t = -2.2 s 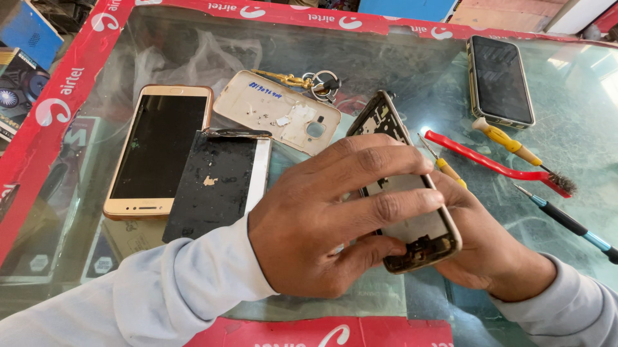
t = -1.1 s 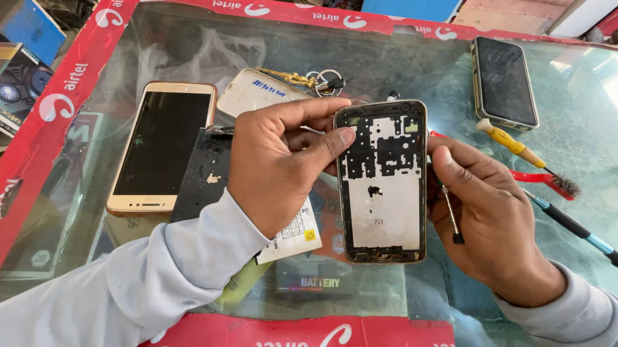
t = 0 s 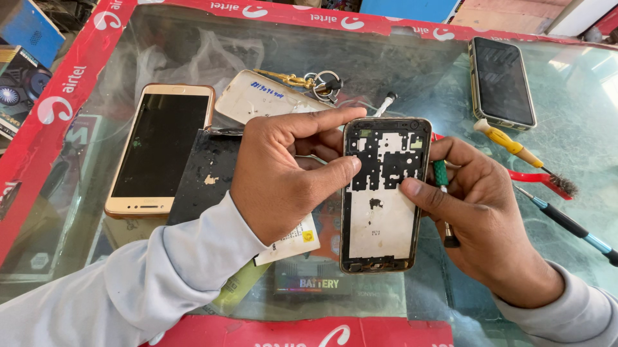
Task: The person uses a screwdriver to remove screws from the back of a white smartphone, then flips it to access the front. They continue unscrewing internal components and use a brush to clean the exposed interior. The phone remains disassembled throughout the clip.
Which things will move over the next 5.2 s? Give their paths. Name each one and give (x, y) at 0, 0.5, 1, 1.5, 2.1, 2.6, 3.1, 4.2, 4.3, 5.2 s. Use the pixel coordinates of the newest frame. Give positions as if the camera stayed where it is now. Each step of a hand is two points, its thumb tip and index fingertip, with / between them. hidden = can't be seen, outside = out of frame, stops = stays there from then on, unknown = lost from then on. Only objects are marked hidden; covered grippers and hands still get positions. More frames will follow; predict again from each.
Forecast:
left hand: (353, 166)/(365, 114) (355, 166)/(365, 119) (356, 162)/(367, 123) (356, 155)/(366, 124) (367, 179)/(371, 138) (371, 180)/(377, 138) (376, 186)/(371, 139) (385, 212)/(387, 162) (381, 212)/(383, 165) (380, 212)/(380, 163)
right hand: (410, 185)/(408, 166) (409, 185)/(410, 167) (408, 186)/(408, 169) (409, 187)/(405, 168) (409, 187)/(405, 167) (407, 193)/(400, 144) (408, 196)/(409, 147) stops

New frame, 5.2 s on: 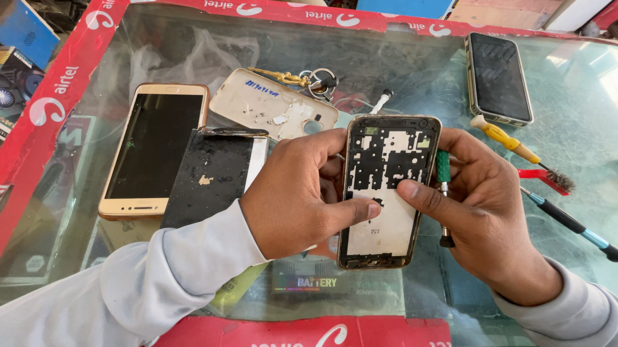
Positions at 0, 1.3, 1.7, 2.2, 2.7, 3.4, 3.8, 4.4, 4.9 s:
disassembled white smartphone body: (386, 191) (390, 186) (398, 183) (418, 162) (420, 159) (416, 160) (417, 160) (416, 162) (411, 176)
green-grip metal screwdriver: (444, 189) (438, 171) (458, 178) (476, 193) (470, 192) (467, 194) (466, 193) (461, 192) (451, 182)
left hand: (375, 211)/(375, 161) (358, 159)/(365, 150) (344, 169)/(370, 142) (366, 169)/(373, 149) (373, 169)/(375, 152) (371, 169)/(373, 151) (369, 169)/(375, 150) (364, 169)/(374, 148) (365, 177)/(378, 149)
right hand: (405, 187)/(405, 143) (423, 165)/(395, 132) (449, 154)/(403, 133) (474, 149)/(414, 144) (454, 154)/(413, 148) (446, 158)/(412, 150) (451, 155)/(413, 149) (451, 157)/(415, 149) (418, 202)/(401, 192)

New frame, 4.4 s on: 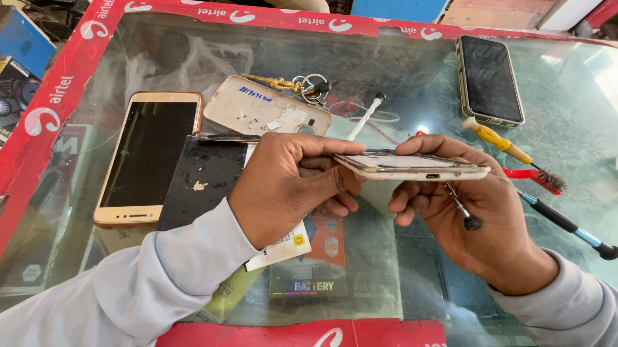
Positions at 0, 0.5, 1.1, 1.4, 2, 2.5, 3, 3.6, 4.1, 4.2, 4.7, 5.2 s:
disassembled white smartphone body: (408, 164) (402, 178) (367, 188) (365, 179) (372, 177) (396, 181) (395, 181) (394, 180) (393, 178) stops
green-grip metal screwdriver: (452, 193) (441, 183) (432, 194) (497, 177) (524, 316) (483, 291) (485, 284) (503, 276) (479, 276) (475, 270) (468, 274) (471, 279)
left hand: (355, 172)/(365, 151) (356, 180)/(369, 152) (347, 225)/(388, 187) (338, 199)/(368, 175) (346, 199)/(382, 176) (370, 197)/(409, 173) (371, 196)/(407, 171) (365, 194)/(405, 167) stops
right hand: (441, 158)/(406, 152) (410, 203)/(392, 194) (413, 184)/(394, 179) (508, 149)/(461, 133) (473, 284)/(458, 264) (436, 252)/(464, 230) (444, 255)/(448, 232) (442, 250)/(460, 248) (420, 229)/(431, 221) (420, 237)/(443, 225) (411, 235)/(439, 220) (417, 237)/(445, 223)

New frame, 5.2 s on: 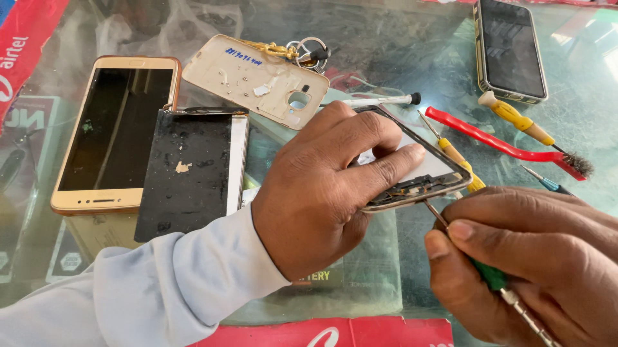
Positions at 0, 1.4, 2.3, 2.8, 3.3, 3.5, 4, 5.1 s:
disassembled white smartphone body: (401, 159) (405, 173) (414, 191) (407, 189) (389, 160) (389, 153) (388, 158) (396, 177)
green-grip metal screwdriver: (504, 291) (519, 309) (612, 203) (572, 160) (534, 179) (528, 178) (505, 200) (516, 196)
left hand: (367, 185)/(422, 149) (379, 202)/(423, 161) (380, 218)/(440, 182) (434, 234)/(432, 232) (360, 127)/(342, 43) (367, 176)/(372, 117) (368, 180)/(358, 129) (371, 178)/(372, 95)
right hand: (432, 235)/(473, 221) (442, 249)/(485, 229) (547, 208)/(555, 190) (573, 101)/(487, 149) (423, 160)/(477, 149) (421, 157)/(472, 143) (405, 174)/(477, 172) (415, 174)/(486, 172)

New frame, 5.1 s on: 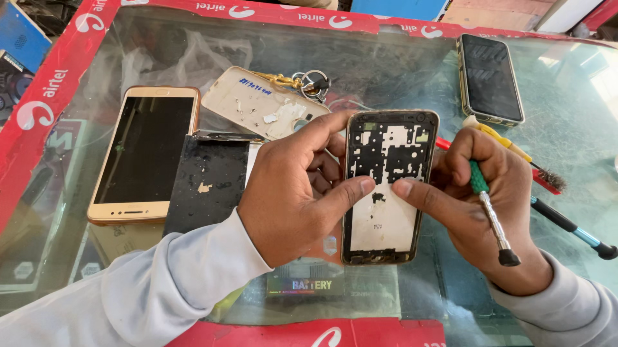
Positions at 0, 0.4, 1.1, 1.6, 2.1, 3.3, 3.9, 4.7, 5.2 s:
disassembled white smartphone body: (387, 187) (379, 209) (375, 225) (378, 227) (378, 228) (375, 231) (374, 231) (375, 232) (376, 235)
green-grip metal screwdriver: (486, 202) (490, 190) (473, 159) (457, 170) (428, 178) (409, 171) (404, 173) (403, 185) (397, 183)
left hand: (366, 188)/(366, 121) (359, 193)/(353, 133) (362, 222)/(355, 140) (373, 238)/(356, 156) (369, 240)/(337, 158) (365, 249)/(336, 180) (364, 246)/(336, 181) (364, 247)/(335, 186) (342, 265)/(343, 155)
right hand: (404, 185)/(461, 182) (432, 151)/(465, 160) (437, 145)/(445, 133) (424, 172)/(430, 160) (396, 175)/(402, 163) (384, 176)/(387, 163) (383, 178)/(387, 165) (388, 192)/(383, 172) (385, 192)/(389, 180)

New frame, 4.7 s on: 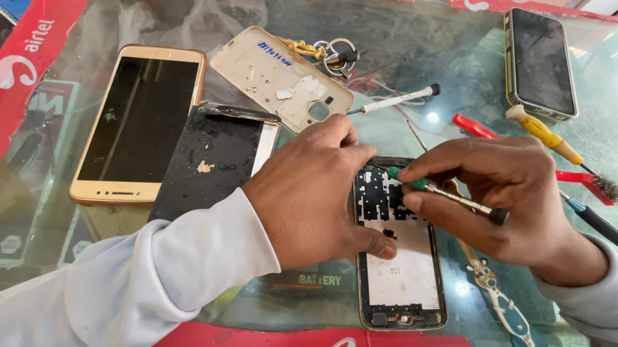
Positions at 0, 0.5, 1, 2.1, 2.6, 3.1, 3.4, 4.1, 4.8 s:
green-grip metal screwdriver: (439, 191) (430, 187) (433, 195) (433, 182) (427, 177) (428, 174) (429, 177) (429, 178) (424, 180)
left hand: (387, 262)/(355, 184) (359, 281)/(368, 148) (367, 283)/(369, 154) (365, 281)/(368, 156) (364, 279)/(375, 153) (363, 275)/(375, 166) stops
right hand: (420, 197)/(416, 172) (415, 196)/(421, 181) (413, 199)/(421, 188) (412, 191)/(417, 183) (412, 185)/(419, 180) (415, 181)/(423, 177) (413, 183)/(416, 180) (408, 183)/(419, 179) (405, 188)/(412, 181)

